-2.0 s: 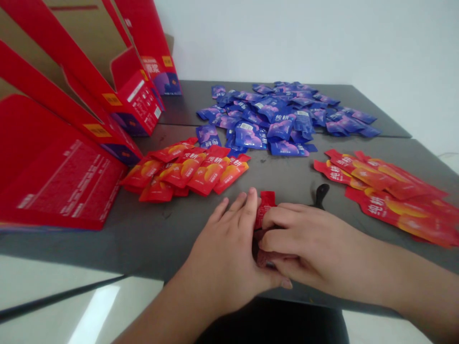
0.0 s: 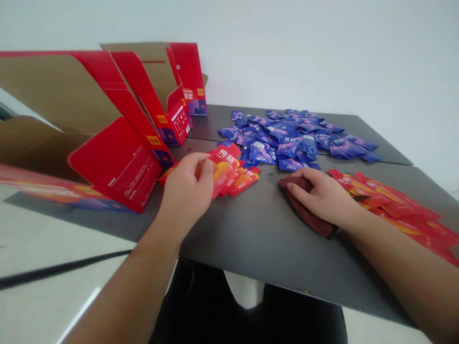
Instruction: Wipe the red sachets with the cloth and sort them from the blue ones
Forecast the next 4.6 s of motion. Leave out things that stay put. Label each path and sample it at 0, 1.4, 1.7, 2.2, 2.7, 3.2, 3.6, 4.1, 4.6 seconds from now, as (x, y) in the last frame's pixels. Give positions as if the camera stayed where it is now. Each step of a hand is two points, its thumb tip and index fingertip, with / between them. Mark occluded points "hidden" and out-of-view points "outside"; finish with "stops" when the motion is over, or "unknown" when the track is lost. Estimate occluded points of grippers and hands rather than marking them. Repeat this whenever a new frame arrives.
brown cloth: (307, 210) (319, 237) (306, 221) (299, 229) (276, 228) (295, 234) stops
red sachet: hidden (382, 158) (281, 197) (264, 229) (258, 226) (261, 228) (262, 225) (261, 228) (263, 239)
small bunch of blue sachets: (227, 151) (227, 151) (227, 151) (227, 151) (227, 151) (226, 148) (239, 149) (233, 139) (233, 139)
left hand: (209, 161)/(210, 159) (395, 166)/(392, 156) (287, 196)/(302, 179) (270, 258)/(257, 196) (268, 250)/(267, 192) (274, 250)/(269, 203) (277, 254)/(270, 204) (278, 252)/(270, 208) (275, 252)/(268, 222)
right hand: (288, 185)/(289, 182) (284, 198)/(278, 186) (288, 195)/(288, 185) (285, 223)/(275, 209) (268, 218)/(263, 213) (226, 146)/(224, 133) (232, 147)/(233, 138) (187, 169)/(189, 151) (182, 197)/(174, 173)

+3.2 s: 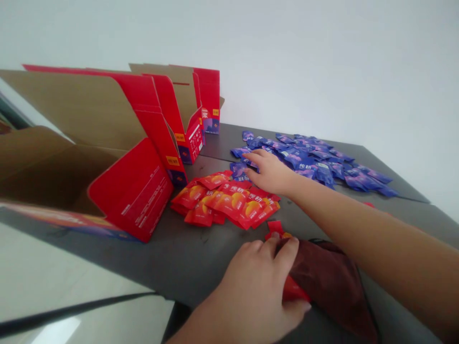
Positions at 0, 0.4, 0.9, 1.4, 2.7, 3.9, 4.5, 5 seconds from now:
red sachet: (288, 272) (287, 268) (288, 273) (291, 288) (285, 246) stops
bunch of red sachets: (404, 242) (404, 242) (404, 242) (404, 242) (384, 244) (346, 229) (451, 234) (458, 289)
small bunch of blue sachets: (242, 171) (253, 171) (255, 165) (255, 165) hidden hidden hidden hidden
left hand: (308, 307)/(296, 242) (311, 311)/(296, 241) (313, 310)/(297, 247) (310, 309)/(296, 265) (296, 291)/(294, 245) (298, 292)/(294, 245) (299, 292)/(296, 247) (300, 294)/(295, 242)
right hand: (245, 170)/(242, 156) (246, 169)/(247, 159) (205, 194)/(205, 172) (196, 226)/(188, 196) (395, 268)/(384, 241) (347, 256)/(333, 211) (448, 222)/(453, 215) (456, 269)/(450, 246)

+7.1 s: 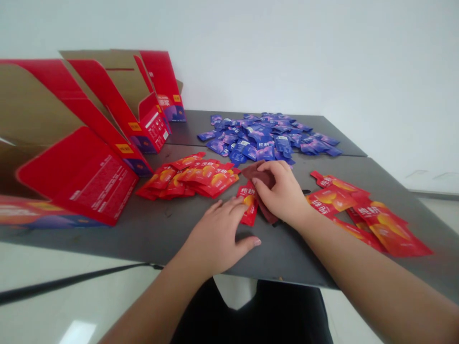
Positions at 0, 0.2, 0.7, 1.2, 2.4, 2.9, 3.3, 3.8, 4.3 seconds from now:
brown cloth: (264, 191) (270, 197) (269, 204) (275, 190) (264, 206) (252, 218) (264, 206) (255, 229) (268, 203)
red sachet: (247, 204) (249, 204) (249, 206) (247, 215) (244, 220) (243, 222) (245, 223) (242, 215) (250, 226)
left hand: (255, 235)/(249, 207) (254, 226)/(246, 218) (259, 231)/(248, 219) (239, 217)/(236, 209) (253, 248)/(244, 198) (253, 248)/(235, 188) (253, 248)/(236, 189) (251, 246)/(234, 187) (260, 268)/(254, 229)
right hand: (258, 180)/(259, 172) (258, 188)/(257, 178) (258, 190)/(255, 186) (268, 176)/(269, 167) (254, 204)/(246, 194) (245, 219)/(244, 219) (251, 201)/(247, 196) (244, 232)/(238, 227) (256, 188)/(256, 183)

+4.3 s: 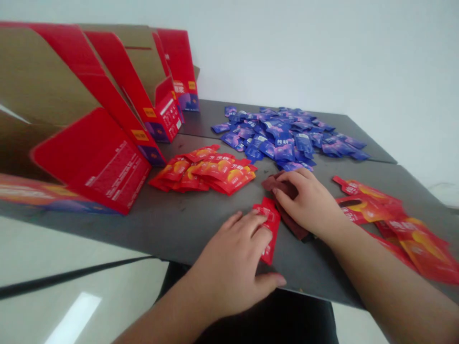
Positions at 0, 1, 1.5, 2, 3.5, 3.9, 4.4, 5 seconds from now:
brown cloth: (287, 205) (289, 214) hidden hidden (261, 239) (270, 220) (277, 244) (292, 207)
red sachet: (268, 229) (195, 159) hidden hidden hidden hidden hidden hidden
red sachet: (366, 210) (366, 210) (364, 209) (359, 151) (246, 229) (255, 225) (254, 215) (261, 224)
left hand: (279, 276)/(273, 233) (196, 162)/(188, 162) (369, 207)/(340, 193) (355, 147)/(356, 144) (253, 255)/(242, 201) (263, 249)/(251, 198) stops

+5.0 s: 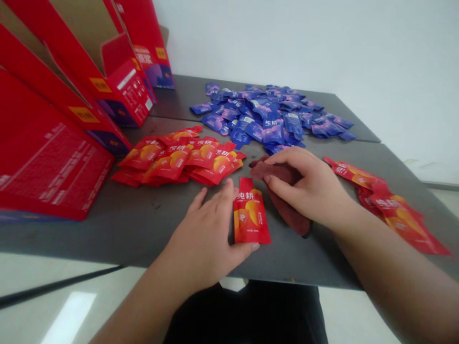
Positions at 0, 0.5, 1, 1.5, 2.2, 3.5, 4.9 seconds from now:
brown cloth: (283, 196) (269, 223) (290, 211) (262, 223) (287, 194) (291, 224) (286, 239)
red sachet: (250, 214) (247, 214) (248, 217) (243, 213) (255, 183) (267, 229) (256, 203)
left hand: (251, 241)/(237, 187) (249, 242)/(240, 191) (249, 239)/(237, 188) (252, 240)/(239, 186) (241, 218)/(253, 202) (277, 272)/(259, 190) (266, 245)/(255, 189)
right hand: (270, 182)/(261, 171) (261, 225)/(249, 228) (269, 206)/(256, 196) (252, 222)/(243, 220) (273, 164)/(273, 159) (274, 201)/(267, 200) (274, 239)/(258, 240)

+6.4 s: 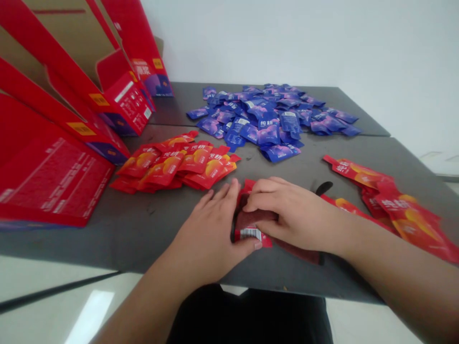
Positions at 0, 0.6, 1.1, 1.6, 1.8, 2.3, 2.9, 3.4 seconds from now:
brown cloth: (273, 227) (278, 199) (272, 231) (276, 195) (279, 195) (285, 196) (283, 198) (285, 205)
red sachet: (251, 222) (252, 215) (249, 214) (256, 218) (251, 208) (235, 188) (140, 163) hidden
left hand: (255, 239)/(239, 184) (256, 240)/(238, 185) (257, 242)/(240, 186) (271, 267)/(263, 202) (258, 241)/(262, 214) (217, 211)/(218, 214) (146, 161)/(131, 150) (194, 158)/(190, 136)
right hand: (254, 221)/(249, 219) (264, 186)/(260, 173) (259, 234)/(250, 234) (259, 173)/(257, 170) (263, 174)/(262, 169) (266, 174)/(263, 168) (266, 175)/(263, 168) (262, 186)/(256, 178)

